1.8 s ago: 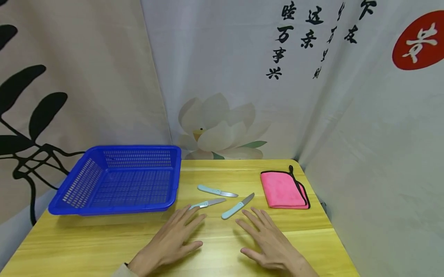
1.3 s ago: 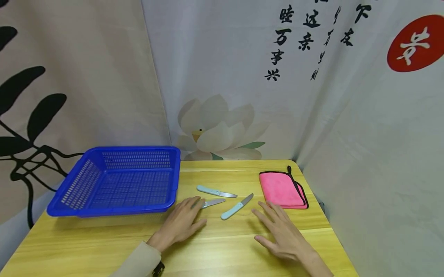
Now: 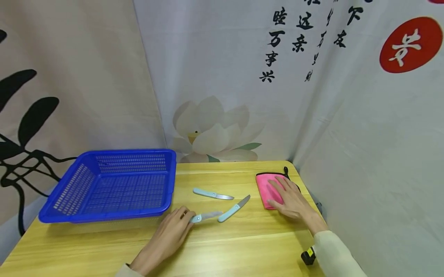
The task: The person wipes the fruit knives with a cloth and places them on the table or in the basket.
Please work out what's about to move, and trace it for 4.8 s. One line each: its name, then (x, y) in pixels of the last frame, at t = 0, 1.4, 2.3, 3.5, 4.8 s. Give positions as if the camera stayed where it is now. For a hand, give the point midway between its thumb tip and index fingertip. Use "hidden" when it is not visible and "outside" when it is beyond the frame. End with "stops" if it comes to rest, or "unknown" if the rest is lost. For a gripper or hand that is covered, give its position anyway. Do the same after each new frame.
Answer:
light blue fruit knife: (201, 217) (191, 222) (190, 208) (197, 213) (198, 208)
pink cloth with black trim: (273, 189) (273, 194) (259, 196) (220, 204) (223, 207)
left hand: (191, 219) (179, 226) (183, 210) (199, 211) (196, 209)
right hand: (265, 191) (261, 189) (252, 194) (209, 207) (217, 208)

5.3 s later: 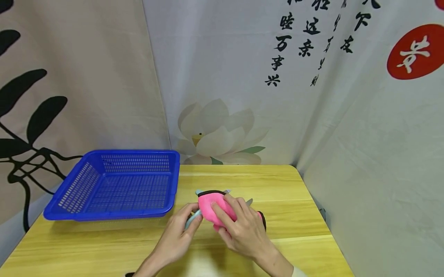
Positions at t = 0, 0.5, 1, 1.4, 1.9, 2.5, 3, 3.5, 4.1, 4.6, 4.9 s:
light blue fruit knife: (196, 215) (205, 210) (204, 209) (204, 208) (196, 216) (204, 211) (204, 211) (201, 210) (191, 221) (200, 216) (204, 213)
pink cloth with black trim: (219, 209) (228, 203) (249, 191) (230, 204) (218, 209) (229, 201) (246, 192) (226, 204) (213, 211) (221, 206) (227, 202)
right hand: (211, 212) (221, 205) (240, 193) (222, 205) (211, 212) (222, 203) (237, 193) (220, 206) (207, 215) (214, 208) (219, 205)

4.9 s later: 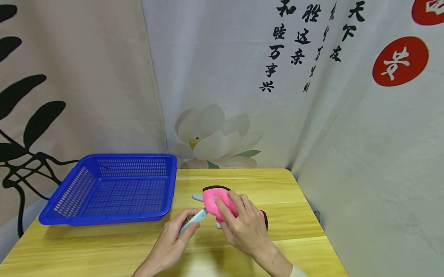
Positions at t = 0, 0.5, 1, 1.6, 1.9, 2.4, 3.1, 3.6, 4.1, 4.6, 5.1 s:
pink cloth with black trim: (223, 205) (233, 198) (233, 202) (218, 211) (222, 208) (231, 202) (252, 199) (248, 203) (224, 211) (217, 211) (227, 204)
left hand: (197, 219) (196, 219) (194, 220) (197, 220) (196, 221) (196, 222) (189, 221) (187, 218) (193, 218) stops
right hand: (215, 207) (227, 198) (226, 202) (212, 214) (215, 210) (223, 202) (246, 200) (242, 204) (217, 213) (210, 214) (219, 204)

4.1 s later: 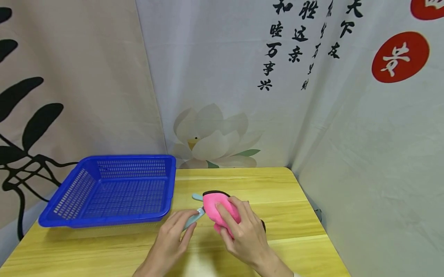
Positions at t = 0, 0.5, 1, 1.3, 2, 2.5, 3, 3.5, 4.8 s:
light blue fruit knife: (199, 214) (195, 219) (202, 216) (201, 214) (193, 220) (195, 222) (202, 218) (205, 217) (198, 223)
pink cloth with black trim: (223, 211) (216, 211) (226, 204) (241, 193) (215, 213) (216, 214) (223, 207) (234, 199) (217, 213)
right hand: (216, 213) (209, 214) (218, 204) (231, 196) (207, 215) (209, 215) (215, 208) (226, 199) (210, 216)

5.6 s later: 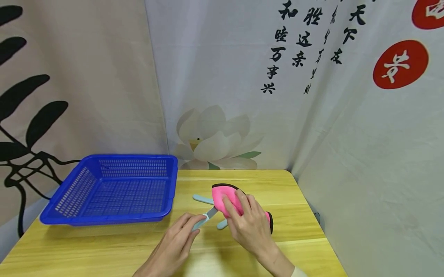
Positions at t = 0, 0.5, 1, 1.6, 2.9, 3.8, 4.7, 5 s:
light blue fruit knife: (206, 218) (204, 216) (196, 222) (195, 223) (201, 217) (194, 226) (201, 218) (200, 222)
pink cloth with black trim: (230, 202) (242, 195) (217, 214) (214, 212) (239, 195) (213, 216) (226, 205) (232, 199)
left hand: (198, 223) (196, 222) (196, 222) (193, 222) (192, 224) (193, 224) (193, 224) (190, 228)
right hand: (223, 203) (231, 197) (209, 217) (208, 215) (229, 197) (206, 220) (219, 205) (225, 200)

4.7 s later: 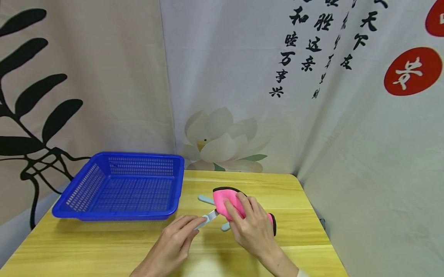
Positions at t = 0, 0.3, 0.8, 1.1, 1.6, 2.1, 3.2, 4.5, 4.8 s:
light blue fruit knife: (207, 218) (206, 222) (184, 212) (167, 191) (147, 179) (141, 199) stops
light blue fruit knife: (226, 227) (226, 227) (226, 227) (226, 227) (226, 227) (226, 227) (226, 227) (240, 218) (239, 220)
pink cloth with black trim: (232, 206) (238, 200) (249, 201) (259, 207) (271, 212) (272, 214) (278, 214) (280, 217) (280, 218)
left hand: (199, 223) (196, 227) (174, 217) (157, 195) (139, 180) (136, 174) (217, 202) (233, 224) (229, 226)
right hand: (225, 206) (231, 201) (240, 202) (249, 208) (261, 213) (263, 215) (270, 217) (272, 220) (272, 221)

